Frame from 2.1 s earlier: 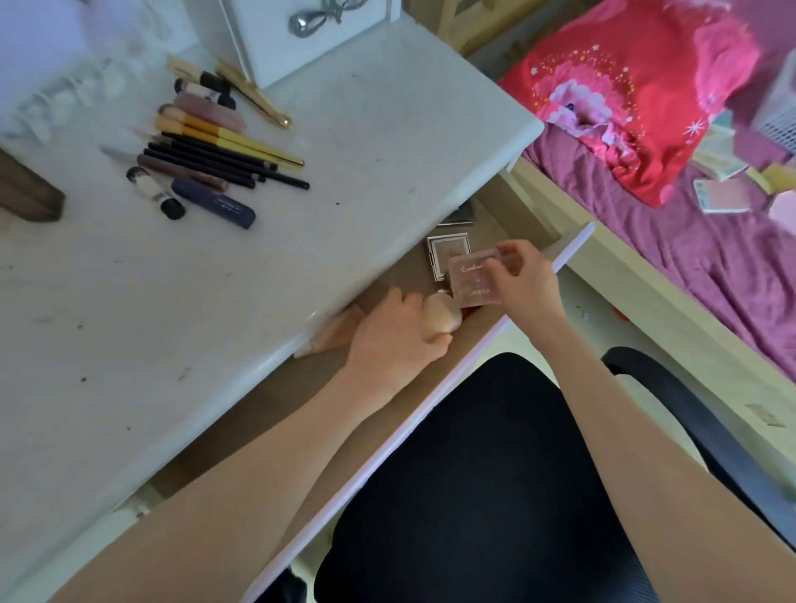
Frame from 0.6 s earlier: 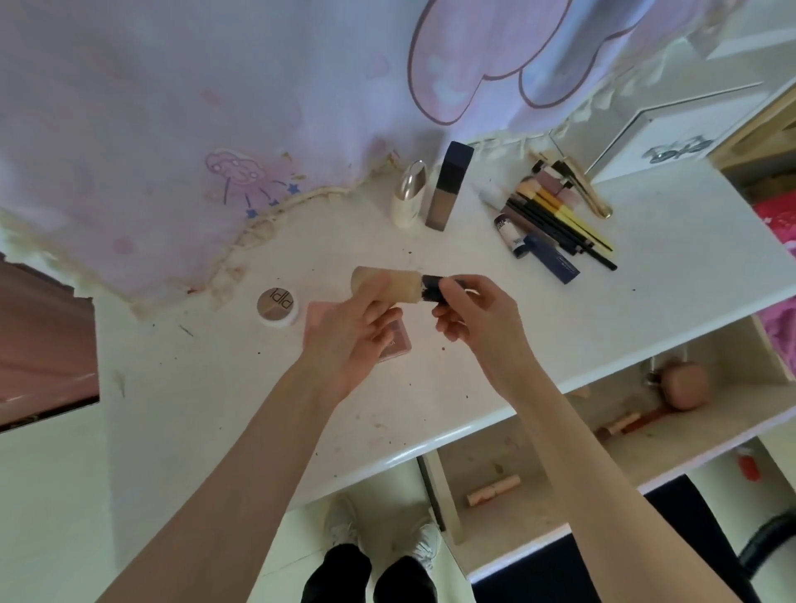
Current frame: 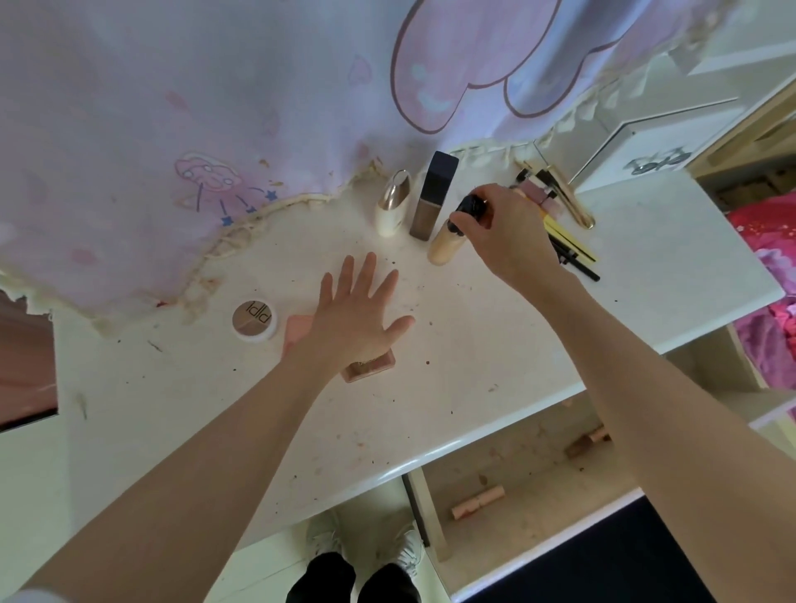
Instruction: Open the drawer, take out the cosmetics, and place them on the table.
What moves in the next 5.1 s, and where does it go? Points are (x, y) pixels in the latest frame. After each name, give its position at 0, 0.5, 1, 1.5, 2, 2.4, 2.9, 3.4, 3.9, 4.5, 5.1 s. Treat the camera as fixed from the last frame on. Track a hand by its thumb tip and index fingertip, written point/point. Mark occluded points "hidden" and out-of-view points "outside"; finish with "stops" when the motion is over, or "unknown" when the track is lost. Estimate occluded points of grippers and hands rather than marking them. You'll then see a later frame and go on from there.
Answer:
pale pink lip balm tube: (478, 502) (478, 502) (478, 502) (496, 492) (493, 498) (500, 499) (505, 498) (556, 497) (520, 317) (539, 286) (533, 293)
peach lip gloss and red pencil: (588, 440) (588, 440) (588, 440) (636, 459) (629, 446) (626, 453) (617, 454) (634, 444) (591, 275) (569, 272) (570, 279)
left hand: (409, 313)/(392, 264) (404, 322)/(392, 269) (532, 452)/(536, 434) (490, 485)/(496, 475) (498, 491)/(492, 501) (507, 491)/(502, 497) (513, 490)/(507, 495) (562, 481)/(573, 474) (531, 310)/(507, 296) (540, 330)/(535, 296) (561, 371)/(556, 332)
right hand: (454, 209)/(466, 202) (451, 220)/(467, 200) (570, 401)/(561, 387) (610, 428)/(593, 411) (616, 430)/(613, 431) (602, 445)/(604, 450) (608, 448)/(607, 454) (601, 438)/(600, 446) (589, 289)/(572, 283) (585, 301)/(576, 274) (650, 360)/(638, 338)

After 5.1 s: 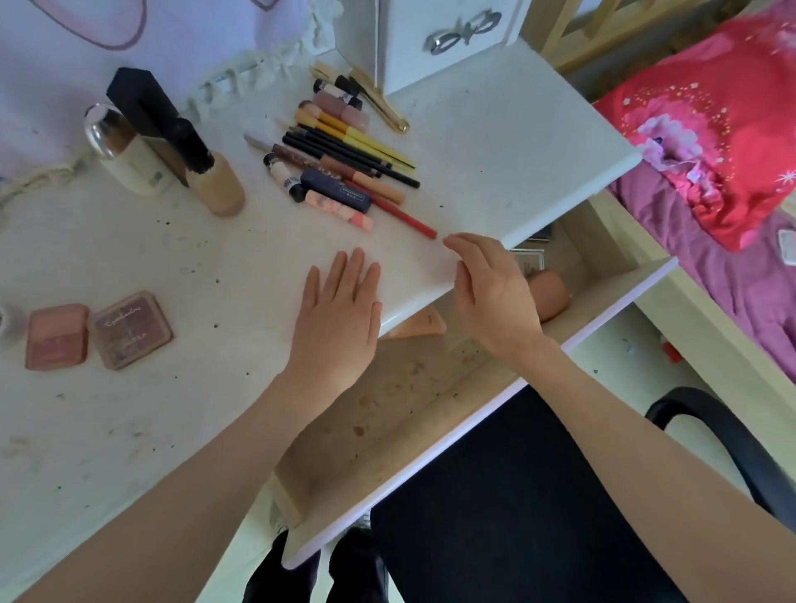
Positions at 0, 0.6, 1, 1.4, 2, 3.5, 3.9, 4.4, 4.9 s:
clear mauve square eyeshadow case: (129, 329) (129, 329) (129, 329) (129, 329) (129, 329) (129, 329) (134, 325) (111, 336) (102, 343)
peach cosmetic squeeze tube: (418, 326) (416, 319) (419, 318) (426, 333) (420, 343) (160, 198) (157, 215) stops
rounded pink compact: (547, 295) (538, 292) (529, 300) (518, 305) (491, 299) (234, 280) (205, 320) (172, 322) (172, 322)
left hand: (374, 298)/(370, 256) (404, 365)/(428, 319) (405, 360)/(435, 314) (412, 368)/(447, 325) (403, 383)/(419, 339) (145, 226)/(139, 206) (119, 362)/(130, 325) (104, 372)/(110, 330) (373, 417)/(390, 385)
right hand: (466, 263)/(452, 241) (548, 291)/(559, 282) (537, 306)/(553, 280) (528, 303)/(528, 290) (499, 287)/(503, 281) (231, 268)/(251, 252) (210, 311)/(238, 282) (219, 333)/(225, 304) (458, 361)/(465, 330)

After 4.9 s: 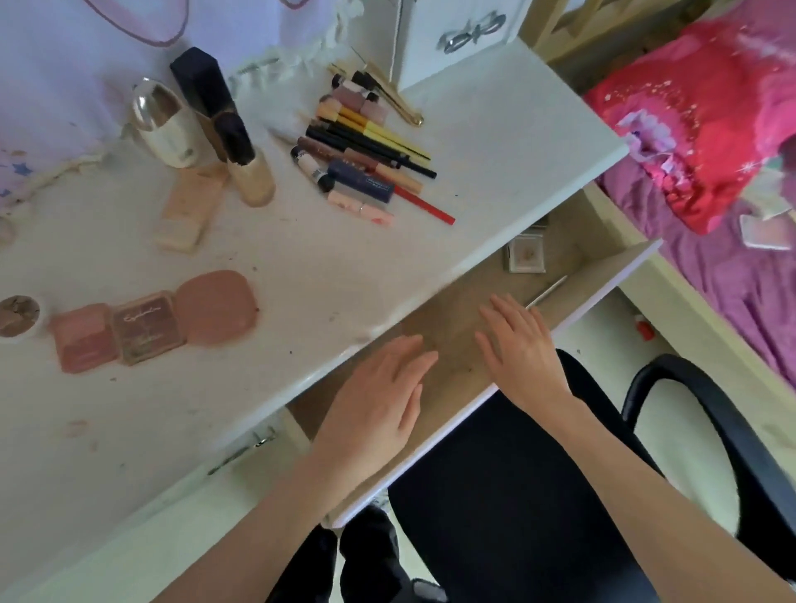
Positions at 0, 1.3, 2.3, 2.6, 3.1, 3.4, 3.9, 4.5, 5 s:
pale pink lip balm tube: (359, 208) (359, 208) (359, 208) (359, 208) (359, 208) (359, 208) (351, 201) (341, 194) (357, 207)
silver-edged square compact: (526, 254) (521, 270) (511, 271) (385, 262) (222, 268) (117, 233) (99, 210) (92, 210) (92, 210)
slim silver cosmetic pen: (545, 292) (536, 305) (558, 258) (456, 196) (373, 199) (347, 194) (374, 212) (373, 207) (373, 203)
left hand: (416, 384)/(427, 356) (510, 281)/(517, 263) (524, 298)/(507, 253) (399, 289)/(374, 241) (242, 294)/(199, 256) (135, 257)/(79, 232) (115, 226)/(72, 204) (286, 276)/(291, 245) (369, 295)/(358, 250)
right hand: (480, 334)/(483, 308) (566, 282)/(555, 286) (568, 249)/(559, 256) (482, 219)/(472, 212) (400, 207)/(396, 195) (339, 224)/(335, 217) (347, 247)/(330, 207) (366, 210)/(346, 168) (439, 264)/(451, 227)

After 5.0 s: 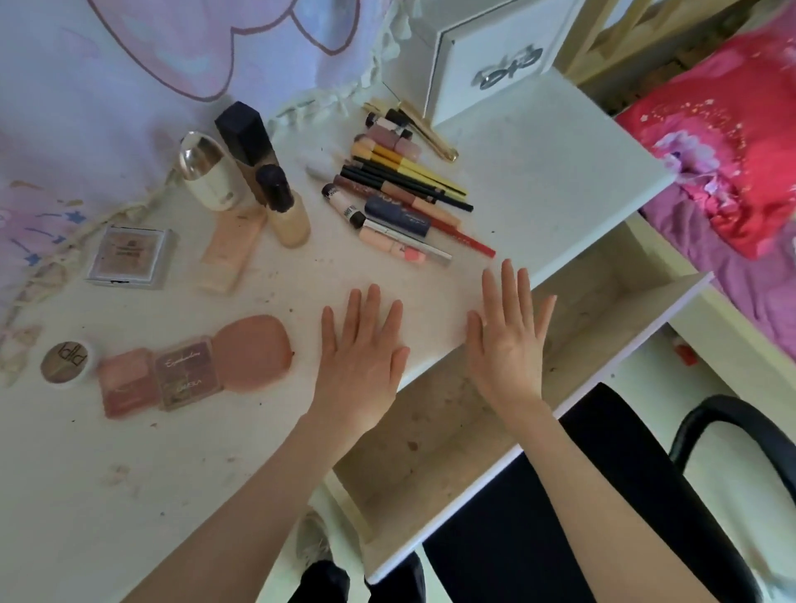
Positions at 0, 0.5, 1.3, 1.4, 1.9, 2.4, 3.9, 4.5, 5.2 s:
wooden drawer with lilac front: (479, 410) (518, 381) (516, 385) (513, 384) (527, 385) (522, 386) (520, 399) (500, 360) (482, 334)
dark rectangular palette with label: (598, 266) (598, 266) (598, 266) (598, 266) (598, 266) (598, 266) (575, 342) (476, 302) (376, 317)
left hand: (405, 341)/(393, 292) (453, 345)/(431, 296) (446, 343)/(428, 298) (445, 343)/(428, 297) (482, 366)/(491, 327) (546, 342)/(560, 319) (553, 346)/(560, 348) (455, 308)/(459, 296) (342, 327)/(342, 307)
right hand: (477, 307)/(489, 268) (536, 407)/(549, 409) (559, 438)/(566, 437) (556, 438)/(562, 437) (561, 436)/(566, 434) (555, 432)/(565, 433) (568, 431)/(584, 431) (550, 359)/(531, 369) (499, 323)/(482, 315)

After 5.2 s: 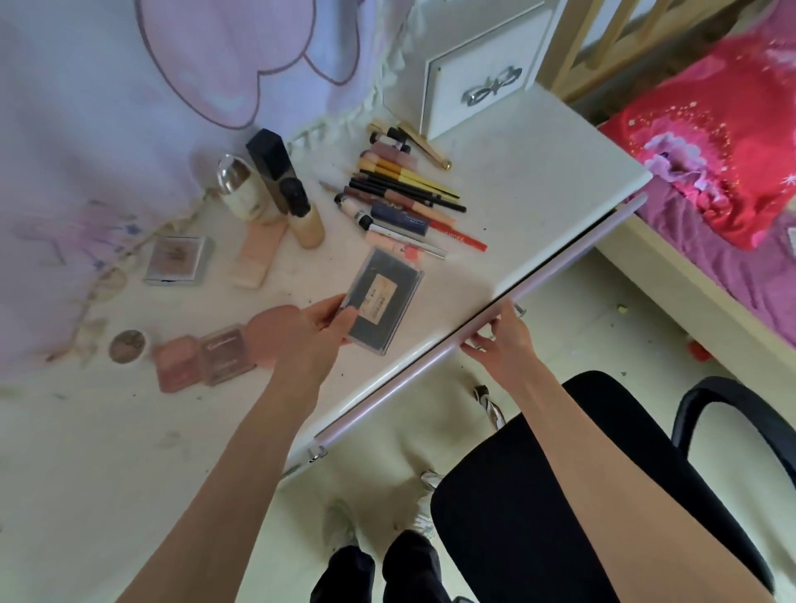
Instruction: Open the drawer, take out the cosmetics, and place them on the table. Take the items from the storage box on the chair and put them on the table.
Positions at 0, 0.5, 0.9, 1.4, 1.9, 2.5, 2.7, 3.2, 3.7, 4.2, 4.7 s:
wooden drawer with lilac front: (479, 321) (495, 310) (495, 310) (495, 310) (495, 310) hidden hidden hidden hidden hidden hidden
dark rectangular palette with label: (379, 300) (320, 372) (174, 405) (158, 430) (129, 432) outside hidden hidden hidden hidden hidden
left hand: (351, 309)/(350, 294) (289, 352)/(301, 342) (96, 409)/(104, 388) (154, 492)/(98, 436) (140, 501)/(101, 435) unknown
right hand: (489, 306)/(475, 302) (388, 318)/(369, 337) (247, 390)/(236, 390) (205, 422)/(204, 418) (167, 436)/(183, 398) unknown

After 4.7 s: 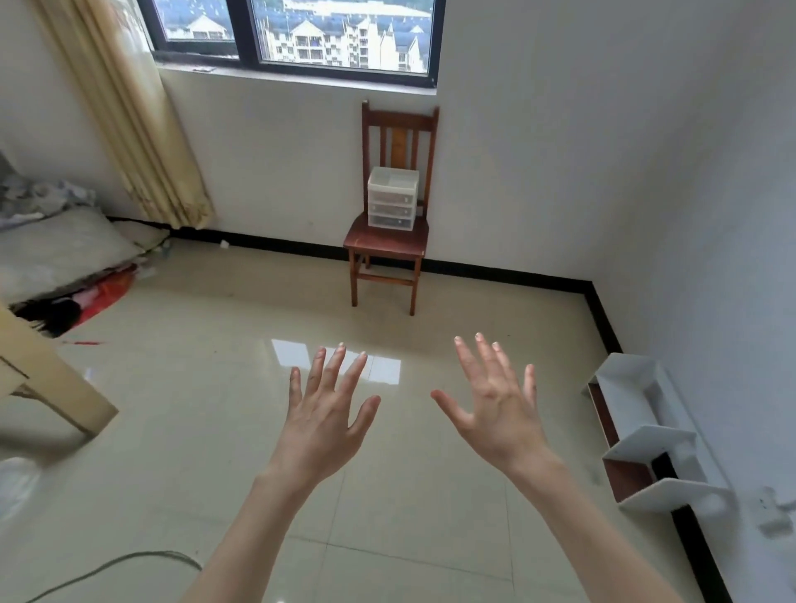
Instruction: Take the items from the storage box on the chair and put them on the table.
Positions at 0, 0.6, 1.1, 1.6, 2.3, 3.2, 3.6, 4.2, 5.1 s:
clear plastic storage box drawer: (391, 221) (391, 221) (391, 221) (391, 221) (391, 221) (390, 218) (389, 216) (390, 202) (390, 202)
left hand: (371, 394)/(361, 345) (385, 227)/(375, 207) (373, 180)/(366, 168) (365, 149)/(362, 138) (384, 179)/(380, 188) (372, 200)/(383, 213) (371, 204)/(382, 218) (372, 195)/(372, 198) (368, 194)/(366, 198)
right hand: (433, 387)/(458, 332) (413, 216)/(426, 190) (394, 174)/(403, 157) (387, 149)/(395, 137) (396, 172)/(399, 167) (399, 186)/(402, 181) (400, 188)/(402, 181) (386, 203)/(390, 209) (396, 204)/(399, 203)

